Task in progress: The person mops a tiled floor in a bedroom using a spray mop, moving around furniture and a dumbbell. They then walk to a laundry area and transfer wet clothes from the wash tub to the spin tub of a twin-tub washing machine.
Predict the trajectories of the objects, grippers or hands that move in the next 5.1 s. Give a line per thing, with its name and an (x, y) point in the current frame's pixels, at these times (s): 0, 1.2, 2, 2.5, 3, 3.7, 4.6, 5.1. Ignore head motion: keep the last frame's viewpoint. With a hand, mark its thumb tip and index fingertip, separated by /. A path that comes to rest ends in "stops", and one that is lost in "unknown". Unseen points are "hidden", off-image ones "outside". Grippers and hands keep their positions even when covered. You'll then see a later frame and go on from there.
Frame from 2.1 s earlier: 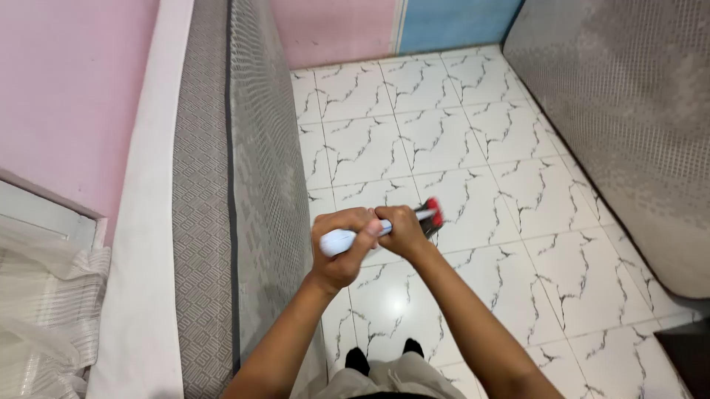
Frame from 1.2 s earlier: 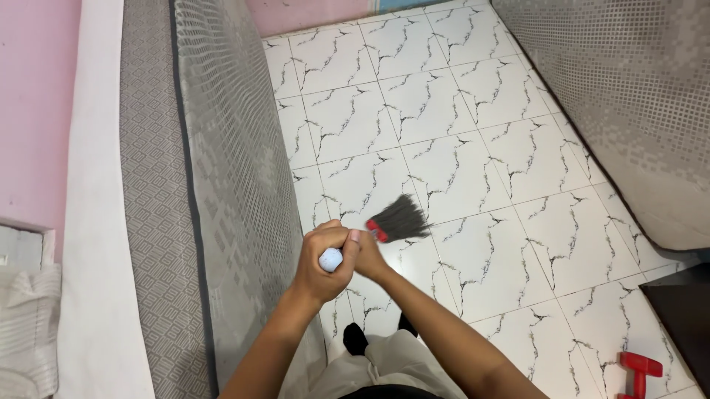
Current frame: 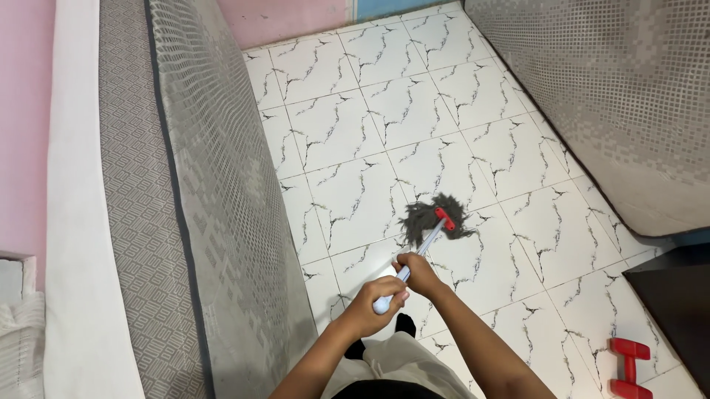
string mop with pale blue handle: (423, 247) (364, 267) (425, 262) (389, 289) (453, 325) (497, 320) (470, 385) (509, 324)
left hand: (406, 295)/(404, 300) (416, 263)/(390, 278) (405, 302)/(402, 305) (434, 289)/(413, 303) (546, 354)/(518, 361) (502, 388)/(496, 388) outside outside
right hand: (396, 268)/(405, 272) (345, 274)/(344, 268) (393, 275)/(401, 277) (347, 302)/(345, 282) (435, 316)/(424, 315) (449, 326)/(459, 329) (441, 373)/(433, 371) (469, 329)/(481, 334)

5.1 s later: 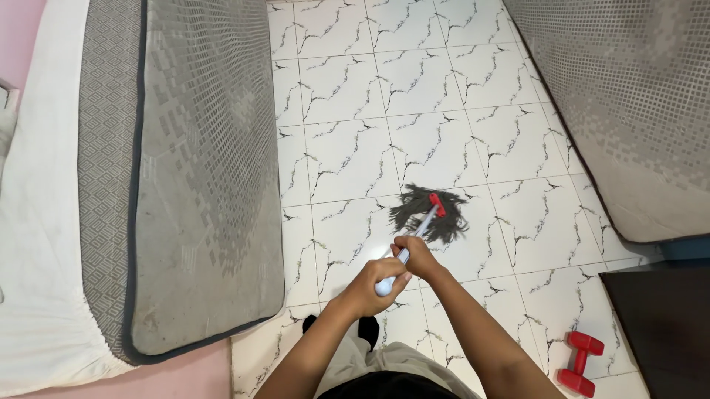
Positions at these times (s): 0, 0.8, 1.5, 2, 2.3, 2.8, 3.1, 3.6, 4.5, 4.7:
string mop with pale blue handle: (418, 234) (339, 265) (428, 257) (386, 252) (346, 269) (380, 271) (425, 262) (354, 313) (358, 386) (391, 356)
left hand: (410, 276)/(396, 284) (404, 270)/(384, 277) (434, 280)/(417, 289) (388, 245)/(376, 261) (411, 258)/(382, 270) (430, 284)/(407, 294) (419, 299)/(404, 311) (342, 334)/(335, 342) outside outside
right hand: (394, 249)/(403, 255) (329, 263)/(326, 255) (405, 267)/(414, 263) (355, 253)/(356, 246) (328, 264)/(322, 249) (374, 272)/(371, 268) (402, 271)/(413, 276) (327, 303)/(329, 297) (346, 359)/(354, 359) (376, 344)/(384, 353)

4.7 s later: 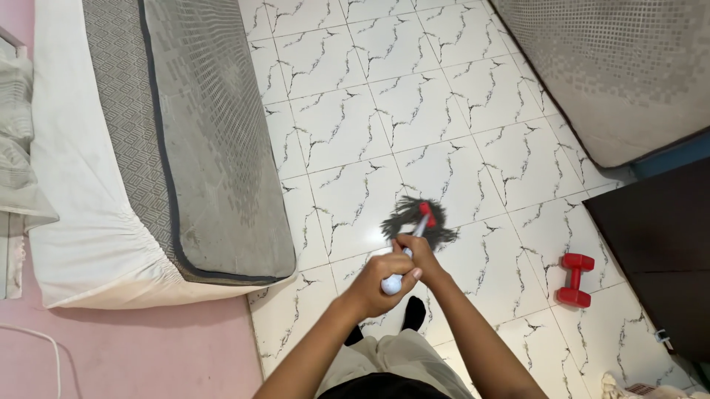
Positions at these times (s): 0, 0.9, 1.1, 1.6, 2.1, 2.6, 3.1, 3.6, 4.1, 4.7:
string mop with pale blue handle: (414, 239) (343, 252) (348, 254) (421, 236) (369, 230) (341, 243) (415, 242) (376, 249) (352, 269) (418, 257)
left hand: (418, 275)/(404, 286) (398, 243)/(370, 257) (411, 250)/(383, 263) (408, 272)/(400, 278) (368, 236)/(362, 243) (394, 251)/(374, 263) (409, 267)/(395, 276) (368, 244)/(363, 253) (402, 261)/(383, 273) (424, 284)/(406, 289)
right hand: (396, 249)/(404, 255) (329, 251)/(323, 233) (346, 245)/(335, 238) (396, 247)/(408, 253) (342, 239)/(343, 234) (353, 233)/(332, 237) (392, 249)/(404, 253) (350, 246)/(352, 244) (331, 264)/(326, 246) (397, 262)/(405, 267)

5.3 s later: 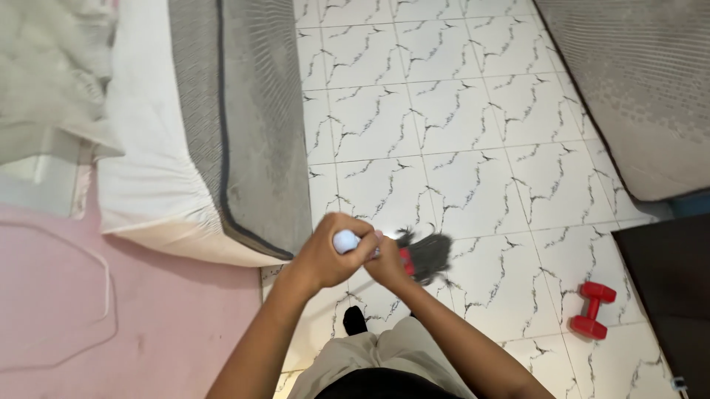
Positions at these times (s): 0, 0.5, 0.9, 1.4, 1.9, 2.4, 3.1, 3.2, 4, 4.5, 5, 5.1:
string mop with pale blue handle: (380, 253) (324, 292) (406, 312) (484, 324) (371, 352) (286, 366) (433, 334) (434, 330) (307, 362) (377, 361) (430, 322) (406, 323)
left hand: (376, 238)/(369, 254) (386, 282)/(364, 292) (485, 338)/(454, 344) outside (388, 392)/outside outside outside (402, 394)/(396, 395) (374, 379)/(347, 388) outside (416, 390)/(406, 389) (402, 372)/(389, 375)
right hand: (360, 250)/(363, 247) (315, 278)/(308, 265) (398, 293)/(385, 288) (456, 320)/(467, 327) (338, 334)/(336, 330) (291, 332)/(308, 344) (402, 328)/(412, 335) (400, 323)/(409, 330) (313, 332)/(301, 317) (364, 344)/(365, 336) (401, 313)/(412, 322) (381, 311)/(391, 314)

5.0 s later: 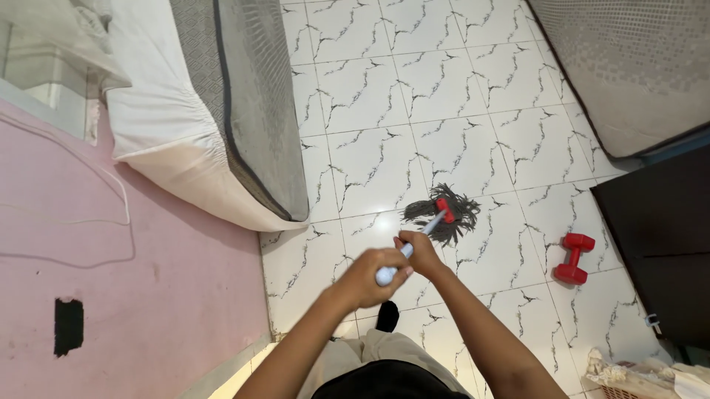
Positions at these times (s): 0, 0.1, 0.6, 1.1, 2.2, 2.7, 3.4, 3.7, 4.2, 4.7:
string mop with pale blue handle: (422, 235) (400, 233) (306, 255) (347, 253) (353, 248) (381, 251) (439, 226) (408, 219) (410, 229) (431, 246)
left hand: (410, 272)/(402, 276) (397, 253)/(387, 260) (371, 245)/(349, 256) (397, 246)/(384, 253) (387, 229)/(370, 241) (438, 241)/(419, 246) (434, 250)/(427, 254) (439, 217)/(421, 231) (464, 239)/(444, 248) (409, 275)/(404, 280)
right hand: (395, 242)/(406, 249) (377, 238)/(386, 241) (301, 249)/(307, 251) (346, 241)/(336, 238) (319, 252)/(315, 235) (352, 247)/(349, 233) (407, 241)/(414, 241) (377, 214)/(370, 219) (397, 231)/(388, 234) (400, 264)/(408, 262)

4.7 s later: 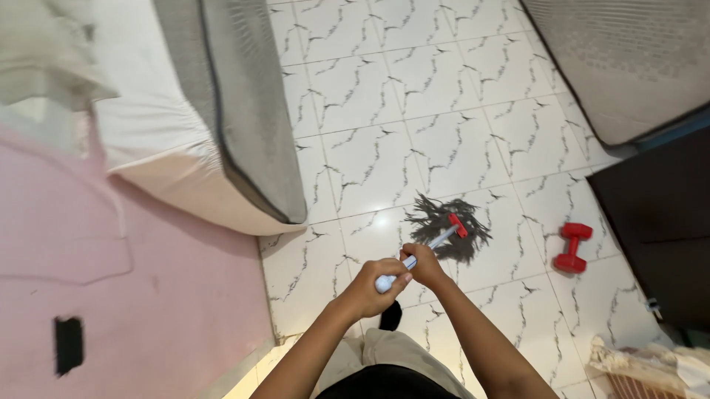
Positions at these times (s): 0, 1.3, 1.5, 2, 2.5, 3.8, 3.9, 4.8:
string mop with pale blue handle: (432, 245) (397, 324) (436, 323) (366, 386) (336, 388) (357, 388) (329, 389) (449, 329)
left hand: (410, 276)/(406, 282) (424, 374)/(410, 375) (448, 379)/(432, 386) outside outside outside outside outside
right hand: (400, 264)/(408, 261) (387, 313)/(392, 311) (422, 314)/(436, 320) (340, 361)/(337, 355) (327, 352)/(327, 353) (317, 366)/(307, 349) (319, 362)/(311, 344) (413, 326)/(424, 328)

